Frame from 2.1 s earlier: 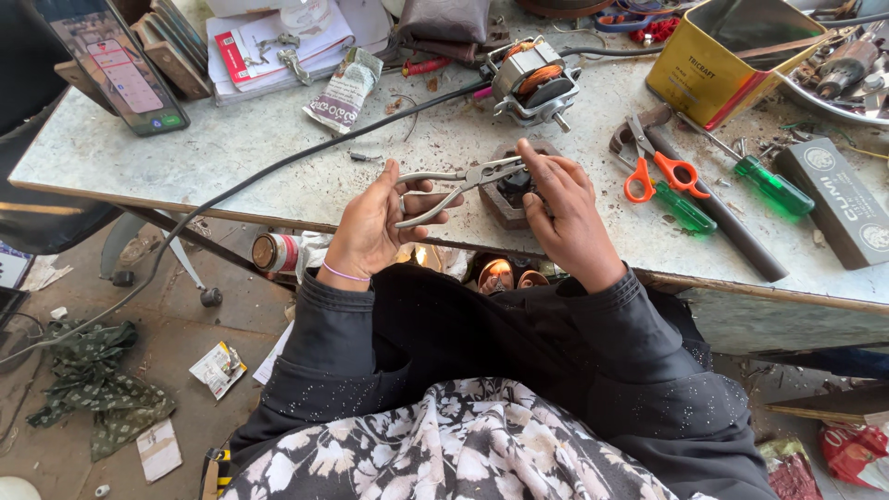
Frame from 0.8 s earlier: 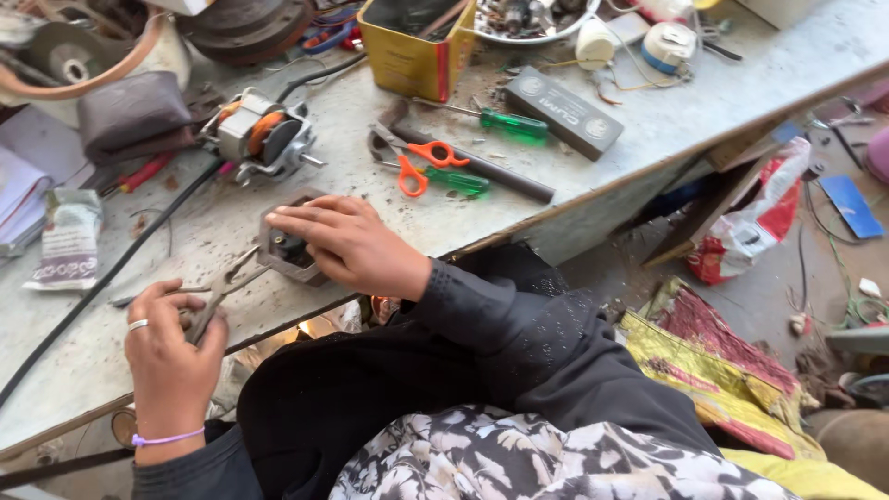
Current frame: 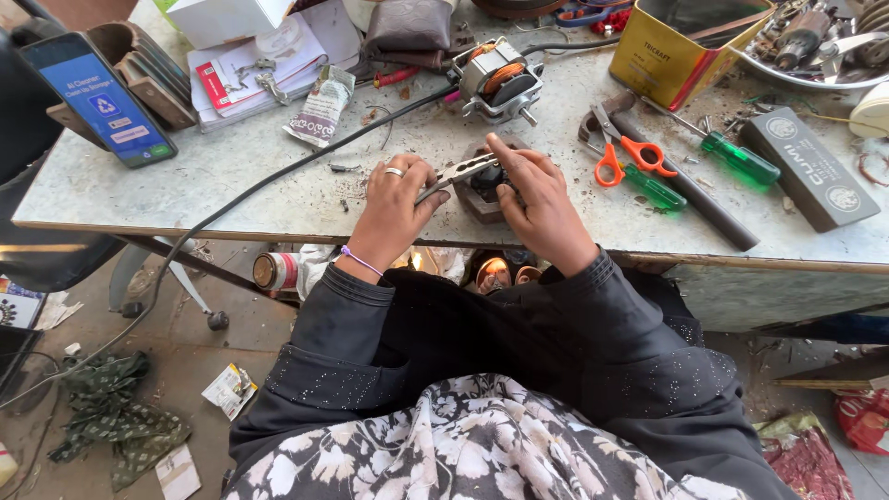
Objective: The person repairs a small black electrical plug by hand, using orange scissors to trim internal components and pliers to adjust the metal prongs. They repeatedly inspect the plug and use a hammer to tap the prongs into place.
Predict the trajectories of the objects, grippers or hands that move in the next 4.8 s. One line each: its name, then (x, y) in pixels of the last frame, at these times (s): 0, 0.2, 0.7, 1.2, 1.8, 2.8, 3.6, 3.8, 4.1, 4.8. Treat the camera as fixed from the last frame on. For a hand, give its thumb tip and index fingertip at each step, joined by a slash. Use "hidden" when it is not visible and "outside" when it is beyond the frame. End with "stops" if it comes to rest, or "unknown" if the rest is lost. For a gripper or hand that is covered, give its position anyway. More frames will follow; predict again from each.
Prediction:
small black electrical plug: (486, 178) (488, 175) (489, 178) (490, 162) (481, 169) (481, 168) (493, 164) (492, 167) (495, 162) (503, 153)
claw hammer: (671, 169) (671, 169) (671, 169) (671, 169) (636, 162) (586, 182) (613, 167) (526, 198) (537, 181) (580, 164)
left hand: (447, 196)/(429, 184) (450, 194)/(430, 174) (454, 191)/(434, 172) (460, 178)/(434, 170) (442, 173)/(423, 180) (433, 165)/(427, 169) (434, 164)/(428, 168) (433, 162)/(427, 169) (437, 166)/(429, 173) (441, 163)/(432, 170)
right hand: (502, 192)/(493, 135) (505, 188)/(488, 143) (506, 191)/(506, 124) (675, 169)/(692, 134) (673, 192)/(679, 177) (611, 242)/(622, 186) (612, 246)/(646, 192) (567, 250)/(565, 199) (569, 239)/(570, 188) (605, 205)/(599, 162)

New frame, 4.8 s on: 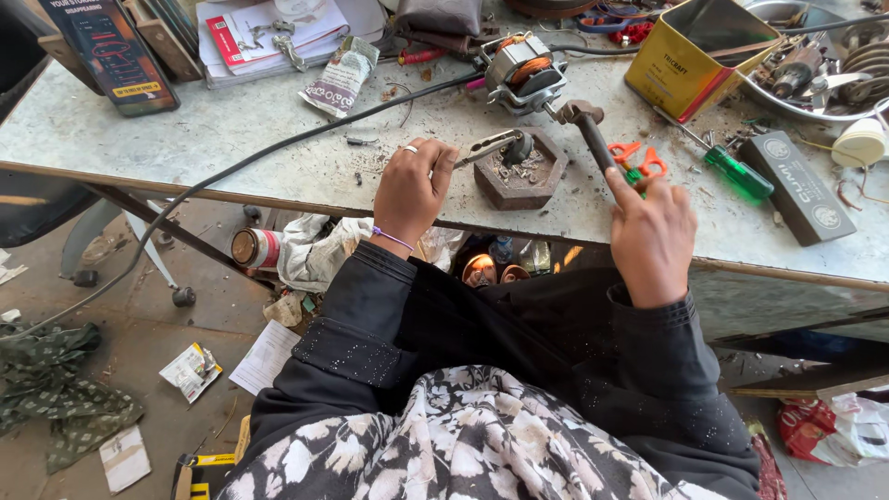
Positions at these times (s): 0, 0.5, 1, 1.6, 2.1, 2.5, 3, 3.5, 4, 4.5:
metal long-nose pliers: (472, 153) (468, 156) (448, 142) (464, 146) (466, 147) (466, 157) (472, 166) (476, 168) (476, 166) (480, 173)
small black electrical plug: (517, 147) (527, 157) (546, 129) (534, 168) (598, 128) (529, 157) (545, 154) (538, 156) (540, 153) (545, 151)
claw hammer: (604, 160) (629, 172) stops
small black plastic piece: hidden hidden (519, 174) (517, 178) (584, 152) hidden hidden hidden hidden hidden
left hand: (455, 151)/(443, 158) (452, 166)/(448, 138) (441, 161)/(442, 136) (446, 168)/(452, 140) (444, 167)/(456, 133) (443, 177)/(462, 134) (448, 181)/(468, 141) (449, 188)/(471, 147) (454, 186)/(471, 147) (459, 189)/(477, 151)
right hand: (611, 207)/(609, 164) (512, 170)/(522, 114) (526, 142)/(552, 91) (526, 170)/(518, 152) (589, 145)/(596, 111) (512, 173)/(535, 117) (535, 171)/(552, 132) (526, 177)/(550, 141) (525, 172)/(552, 136) (530, 167)/(557, 130)

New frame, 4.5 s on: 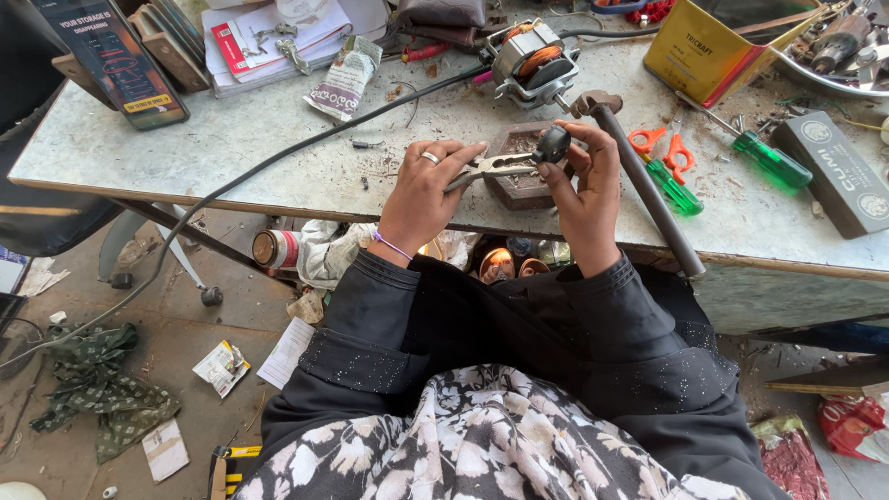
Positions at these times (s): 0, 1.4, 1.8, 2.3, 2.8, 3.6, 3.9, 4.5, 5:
metal long-nose pliers: (485, 167) (479, 152) (466, 143) (471, 136) (468, 136) (483, 152) (473, 142) (442, 156) (439, 168)
small black electrical plug: (551, 143) (530, 129) (514, 130) (512, 137) (504, 137) (437, 112) (411, 103) (411, 103) (425, 114)
claw hammer: (639, 174) (625, 160) (632, 147) (643, 150) (563, 173) (813, 78) (667, 159) (624, 166) (623, 174)
left hand: (464, 184)/(482, 144) (492, 163)/(449, 164) (460, 158)/(439, 146) (437, 136)/(440, 136) (434, 137)/(437, 137) (452, 144)/(454, 147) (473, 153)/(458, 136) (432, 151)/(415, 131) (439, 137)/(423, 96)
right hand: (537, 160)/(564, 120) (633, 204)/(653, 163) (633, 223)/(659, 165) (631, 220)/(664, 161) (603, 218)/(604, 181) (744, 200)/(815, 112) (658, 210)/(678, 154) (643, 208)/(636, 165) (632, 211)/(634, 178)

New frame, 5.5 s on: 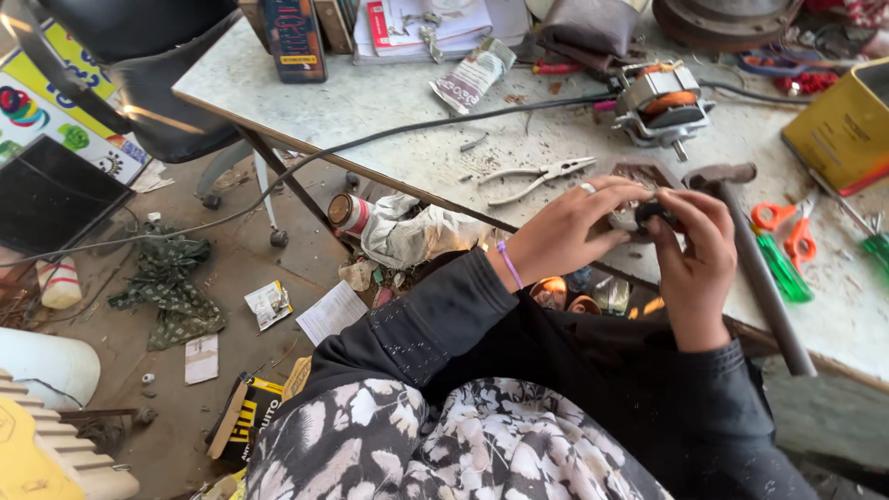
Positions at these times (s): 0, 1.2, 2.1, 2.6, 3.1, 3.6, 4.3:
metal long-nose pliers: (545, 174) (554, 183) (586, 275) (584, 293) (577, 284) (586, 290) (595, 287)
small black electrical plug: (653, 214) (673, 219) (690, 254) (651, 265) (640, 259) (647, 267) (675, 267)
left hand: (628, 237)/(651, 189) (542, 202)/(535, 182) (574, 295)/(567, 284) (573, 306)/(564, 289) (581, 314)/(575, 279) (583, 312)/(584, 273) (588, 311)/(581, 307)
right hand: (649, 223)/(663, 189) (671, 227)/(699, 182) (687, 264)/(700, 234) (655, 268)/(661, 242) (645, 277)/(657, 236) (603, 285)/(648, 237) (626, 290)/(669, 234)

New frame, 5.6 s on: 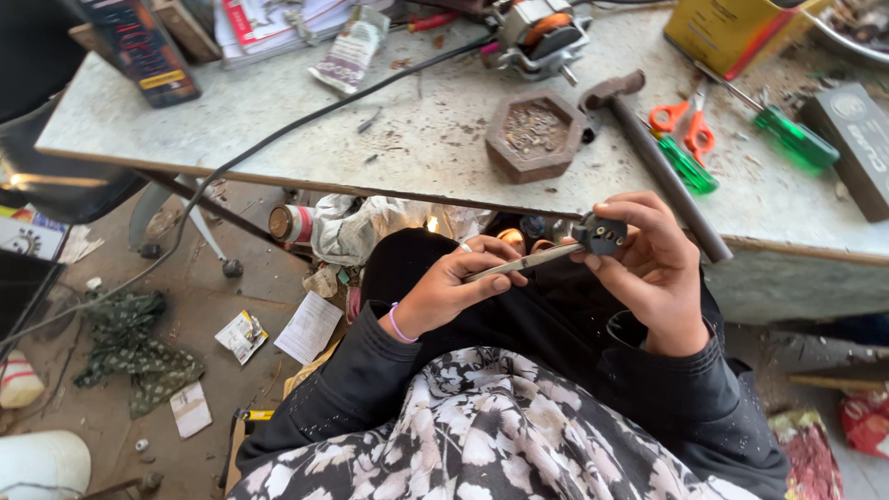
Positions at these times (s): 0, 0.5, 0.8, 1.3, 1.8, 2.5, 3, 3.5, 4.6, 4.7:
metal long-nose pliers: (525, 262) (556, 271) (557, 273) (550, 267) (553, 272) (547, 271) (501, 134) (448, 123) (445, 127) (442, 130)
small black electrical plug: (601, 233) (636, 250) (638, 256) (636, 262) (623, 266) (607, 258) (548, 112) (528, 99) stops
claw hammer: (658, 162) (658, 162) (658, 162) (658, 162) (658, 162) (658, 162) (655, 145) (644, 145) (660, 108) (609, 135)
left hand: (505, 285)/(520, 282) (516, 294)/(532, 290) (510, 291)/(526, 286) (502, 288)/(519, 281) (506, 295)/(523, 289) (523, 304)/(517, 270) (492, 166)/(462, 133) (474, 137)/(448, 118) stops
right hand: (591, 255)/(599, 208) (619, 272)/(627, 225) (622, 282)/(627, 228) (626, 296)/(624, 234) (618, 299)/(602, 237) (611, 283)/(590, 228) (651, 197)/(677, 144) (645, 181)/(661, 150) (633, 169)/(629, 161) (607, 195)/(609, 146)

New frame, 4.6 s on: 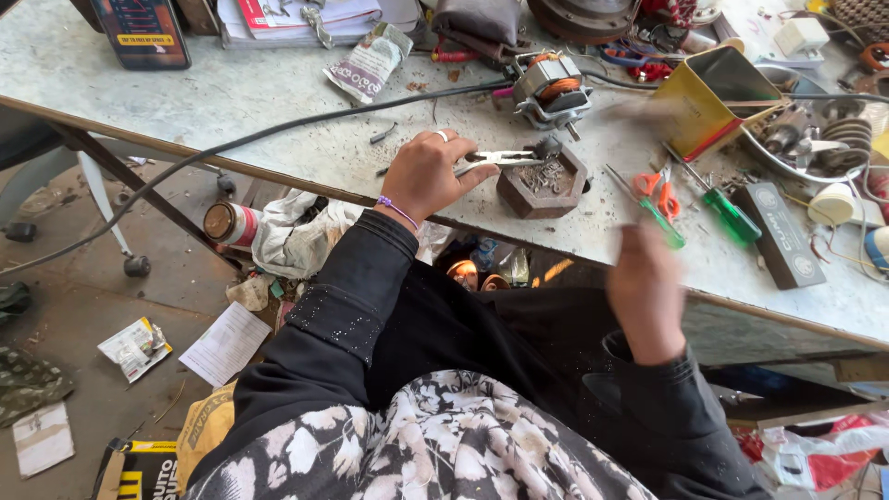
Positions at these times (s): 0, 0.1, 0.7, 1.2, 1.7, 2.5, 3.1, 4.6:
small black electrical plug: (547, 147) (542, 150) (539, 143) (544, 141) (473, 118) (487, 161) (499, 200) (581, 313)
claw hammer: (643, 181) (601, 195) (682, 164) (677, 165) (692, 136) (624, 206) (661, 226) (661, 226)
left hand: (495, 174)/(469, 151) (495, 174)/(468, 151) (498, 175)/(472, 157) (500, 171)/(474, 155) (505, 166)/(479, 152) (435, 139)/(438, 110) (474, 201)/(493, 171) (564, 336)/(569, 282)
right hand: (627, 227)/(625, 219) (607, 245)/(618, 203) (681, 226)/(695, 174) (676, 215)/(683, 165) (690, 193)/(694, 152) (623, 236)/(625, 202) (615, 282)/(628, 258) (580, 336)/(589, 321)

